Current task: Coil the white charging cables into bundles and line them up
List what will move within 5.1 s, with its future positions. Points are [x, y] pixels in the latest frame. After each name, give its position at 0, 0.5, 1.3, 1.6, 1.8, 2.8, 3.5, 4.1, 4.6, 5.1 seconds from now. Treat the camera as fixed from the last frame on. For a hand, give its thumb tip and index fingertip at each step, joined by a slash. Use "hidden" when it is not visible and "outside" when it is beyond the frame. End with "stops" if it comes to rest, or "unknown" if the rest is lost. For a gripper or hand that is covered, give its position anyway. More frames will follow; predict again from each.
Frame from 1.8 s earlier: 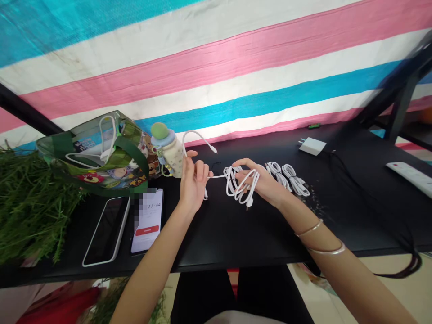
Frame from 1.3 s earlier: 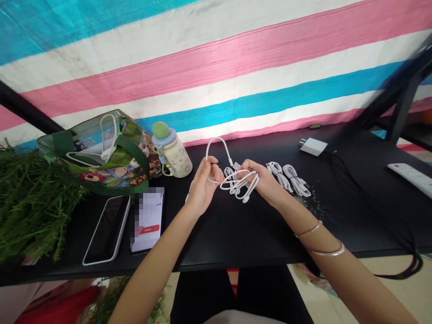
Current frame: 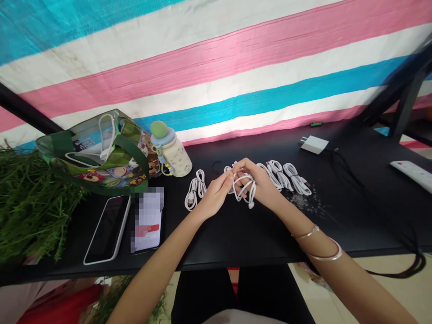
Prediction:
white charging cable: [244, 186] [247, 183] [255, 180] [253, 184] [253, 184] [254, 180] [252, 179] [249, 178] [244, 170] [240, 172]
left hand: [239, 173]/[236, 186] [240, 183]/[243, 183] [245, 185]/[250, 189] [258, 203]/[255, 203] [259, 202]/[253, 204] [241, 184]/[248, 193] [247, 182]/[258, 186] [253, 186]/[249, 199] [241, 176]/[238, 190] [233, 169]/[230, 185]
right hand: [233, 175]/[235, 176] [234, 170]/[250, 173] [247, 157]/[257, 164] [243, 158]/[252, 168] [243, 159]/[253, 167] [249, 156]/[256, 164] [244, 159]/[252, 160] [243, 162]/[245, 162] [244, 166]/[238, 159] [250, 157]/[234, 157]

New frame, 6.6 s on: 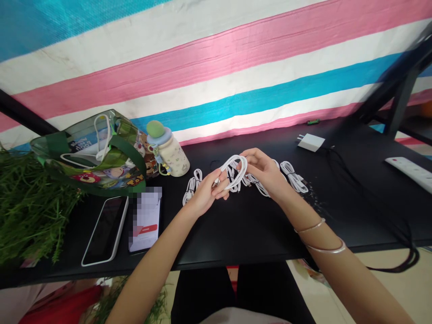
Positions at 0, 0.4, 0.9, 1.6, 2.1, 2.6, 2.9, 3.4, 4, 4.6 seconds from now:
left hand: [225, 163]/[218, 183] [227, 170]/[224, 185] [231, 176]/[229, 190] [228, 182]/[225, 192] [225, 176]/[224, 192] [221, 172]/[221, 187] [223, 165]/[222, 184] [220, 164]/[219, 181] [229, 169]/[229, 188] [226, 172]/[229, 190]
right hand: [236, 163]/[240, 160] [243, 159]/[243, 160] [249, 156]/[238, 163] [244, 162]/[232, 166] [245, 159]/[234, 163] [242, 159]/[234, 160] [240, 161]/[232, 158] [233, 171]/[229, 155] [238, 159]/[234, 167] [235, 161]/[230, 166]

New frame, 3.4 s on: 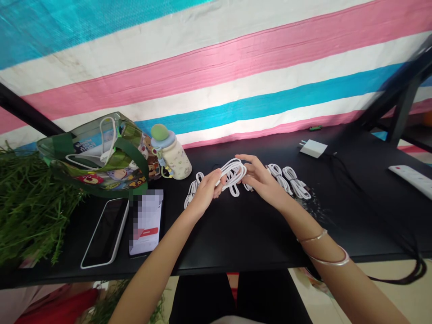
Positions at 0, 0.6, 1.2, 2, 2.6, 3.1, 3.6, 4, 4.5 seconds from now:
white charging cable: [233, 173] [238, 181] [238, 182] [238, 182] [240, 184] [237, 183] [235, 182] [234, 183] [256, 211]
left hand: [224, 168]/[223, 186] [232, 174]/[232, 192] [229, 176]/[232, 194] [240, 187]/[239, 184] [249, 197]/[246, 184] [237, 180]/[238, 175] [231, 177]/[234, 174] [224, 177]/[230, 180] [252, 210]/[255, 205]
right hand: [237, 175]/[232, 159] [242, 164]/[237, 172] [239, 166]/[233, 171] [236, 170]/[236, 178] [239, 169]/[238, 178] [240, 165]/[236, 175] [237, 167]/[235, 175] [244, 162]/[238, 173] [214, 168]/[205, 171]

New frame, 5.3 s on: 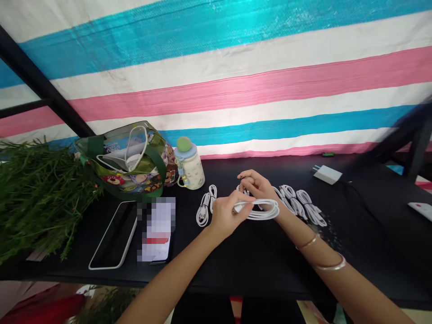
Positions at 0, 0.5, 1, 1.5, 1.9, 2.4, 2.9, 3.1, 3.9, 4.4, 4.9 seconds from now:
white charging cable: [258, 209] [251, 197] [243, 191] [240, 188] [243, 189] [244, 192] stops
black twist tie: [241, 183] [240, 186] [239, 190] [238, 194] [241, 191] [243, 192] stops
left hand: [253, 202]/[254, 204] [248, 189]/[242, 192] [238, 184]/[240, 184] [234, 182]/[240, 180] [238, 185]/[246, 182] [239, 188]/[249, 185] [240, 192]/[251, 187] [240, 192]/[246, 186] [240, 192]/[243, 190] stops
right hand: [239, 180]/[237, 180] [243, 190]/[244, 191] [241, 194]/[237, 191] [239, 199]/[231, 191] [243, 197]/[238, 188] [241, 196]/[236, 192] [249, 191]/[245, 205] [250, 190]/[243, 204] [250, 190]/[242, 203] [251, 190]/[242, 199] [250, 191]/[242, 198]

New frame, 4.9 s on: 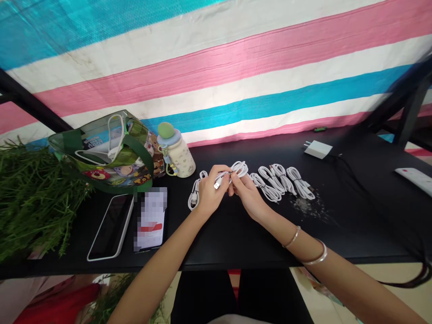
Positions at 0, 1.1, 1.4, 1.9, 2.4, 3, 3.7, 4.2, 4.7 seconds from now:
right hand: [232, 172]/[229, 180] [232, 170]/[226, 181] [234, 169]/[228, 183] [235, 169]/[228, 183] [234, 170]/[225, 180] [225, 177]/[226, 178] [227, 176]/[228, 177] stops

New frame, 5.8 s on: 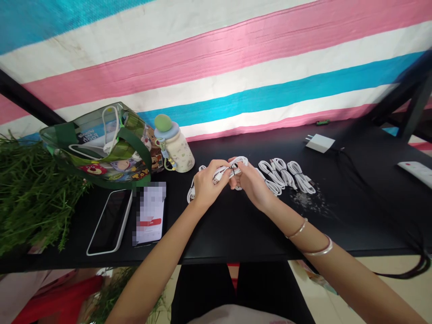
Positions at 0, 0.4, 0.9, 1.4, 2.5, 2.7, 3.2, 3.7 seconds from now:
white charging cable: [232, 168] [233, 167] [228, 166] [219, 171] [216, 179] [216, 179] [216, 179] hidden
black twist tie: [234, 167] [234, 166] [229, 166] hidden [217, 179] [217, 179] hidden hidden
left hand: [226, 169]/[229, 167] [228, 171]/[229, 161] [221, 169]/[224, 162] [215, 172]/[216, 166] [205, 173]/[211, 168] [206, 170]/[214, 164] [208, 162]/[218, 164] [225, 173]/[235, 181]
right hand: [234, 161]/[227, 164] [235, 159]/[233, 163] [240, 155]/[238, 156] [249, 159]/[242, 159] [234, 171]/[226, 178] [232, 172]/[224, 179] [226, 175]/[220, 175] [220, 180]/[216, 181]

